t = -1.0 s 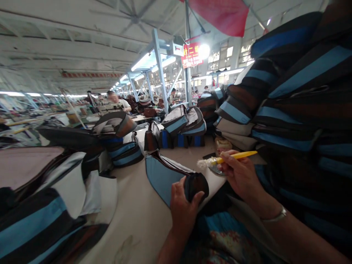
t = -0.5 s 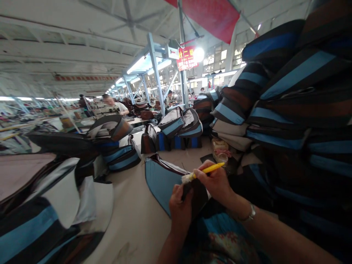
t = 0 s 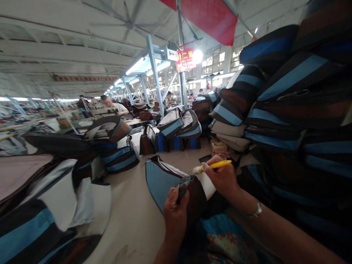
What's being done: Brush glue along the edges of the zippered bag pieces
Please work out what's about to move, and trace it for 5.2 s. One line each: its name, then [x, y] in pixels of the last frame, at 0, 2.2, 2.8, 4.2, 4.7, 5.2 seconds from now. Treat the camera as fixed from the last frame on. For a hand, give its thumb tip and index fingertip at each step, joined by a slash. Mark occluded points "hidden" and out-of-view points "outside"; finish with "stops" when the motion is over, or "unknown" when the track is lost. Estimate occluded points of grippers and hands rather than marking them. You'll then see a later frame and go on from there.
yellow-handled glue brush: [212, 166] hidden [202, 162] [198, 154] [193, 158] [186, 164]
light blue and brown bag piece: [173, 188] [177, 170] [174, 176] [166, 187] [157, 201] [155, 210]
left hand: [187, 193]/[186, 189] [186, 187]/[184, 181] [189, 183]/[190, 179] [189, 196]/[192, 191] [148, 215]/[150, 209] [149, 208]/[153, 200]

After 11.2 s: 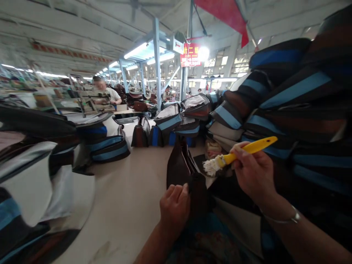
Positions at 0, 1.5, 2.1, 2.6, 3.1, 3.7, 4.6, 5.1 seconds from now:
yellow-handled glue brush: [239, 153] [208, 165] [213, 161] [188, 188] [206, 162] [180, 170] [236, 147] [221, 154]
brown, white and blue bag piece: [186, 176] [189, 183] [187, 183] [172, 187] [177, 191] [179, 205] [155, 180] [160, 171]
left hand: [188, 192]/[191, 187] [196, 191]/[198, 186] [187, 190]/[189, 185] [164, 213]/[160, 203] [167, 190]/[169, 183] [166, 196]/[169, 188] [133, 168]/[130, 164] [185, 185]/[173, 177]
right hand: [236, 149]/[237, 151] [204, 166]/[206, 169] [207, 163]/[209, 167] [189, 177]/[194, 187] [208, 152]/[211, 158] [175, 173]/[175, 177] [232, 145]/[231, 148] [217, 154]/[218, 155]

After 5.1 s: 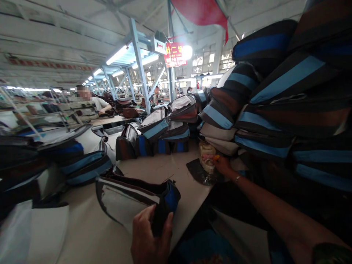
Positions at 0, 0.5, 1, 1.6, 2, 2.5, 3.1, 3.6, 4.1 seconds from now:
yellow-handled glue brush: [215, 158] [220, 161] [220, 159] [186, 213] [153, 201] [185, 180] [171, 200] [167, 190] hidden
brown, white and blue bag piece: [137, 200] [137, 203] [139, 229] [140, 236] [140, 236] [139, 237] [140, 231] [142, 233] [134, 262]
left hand: [170, 216]/[154, 205] [161, 220]/[159, 210] [152, 230]/[155, 214] [151, 234]/[150, 222] [154, 238]/[151, 230] [144, 240]/[141, 229] [166, 239]/[171, 236] [170, 248]/[177, 242] [116, 262]/[117, 259]
right hand: [211, 159]/[212, 161] [217, 164]/[216, 164] [213, 160]/[210, 159] [170, 216]/[169, 220] [148, 196]/[154, 201] [168, 186]/[171, 191] [158, 204]/[166, 212] [154, 204]/[164, 208] unknown

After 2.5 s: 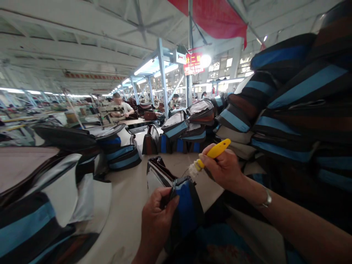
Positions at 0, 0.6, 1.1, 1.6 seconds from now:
yellow-handled glue brush: [209, 156] [202, 163] [196, 164] hidden
left hand: [178, 197]/[173, 193] [193, 198]/[196, 197] [196, 205]/[200, 202] [164, 201]/[166, 198]
right hand: [198, 159]/[199, 163] [195, 164]/[198, 170] [188, 171]/[193, 175] unknown

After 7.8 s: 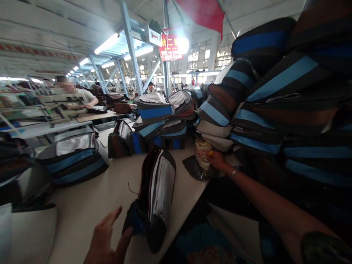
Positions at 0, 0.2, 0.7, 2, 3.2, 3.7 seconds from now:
yellow-handled glue brush: [210, 154] [212, 152] hidden [215, 174] [188, 175] [172, 229]
brown, white and blue bag piece: [152, 197] [157, 195] [163, 195] [176, 194] [174, 195] [156, 203]
left hand: [128, 227]/[117, 210] [139, 222]/[140, 209] [162, 218]/[162, 203] [182, 199]/[177, 186] [182, 212]/[188, 200] [137, 249]/[144, 238]

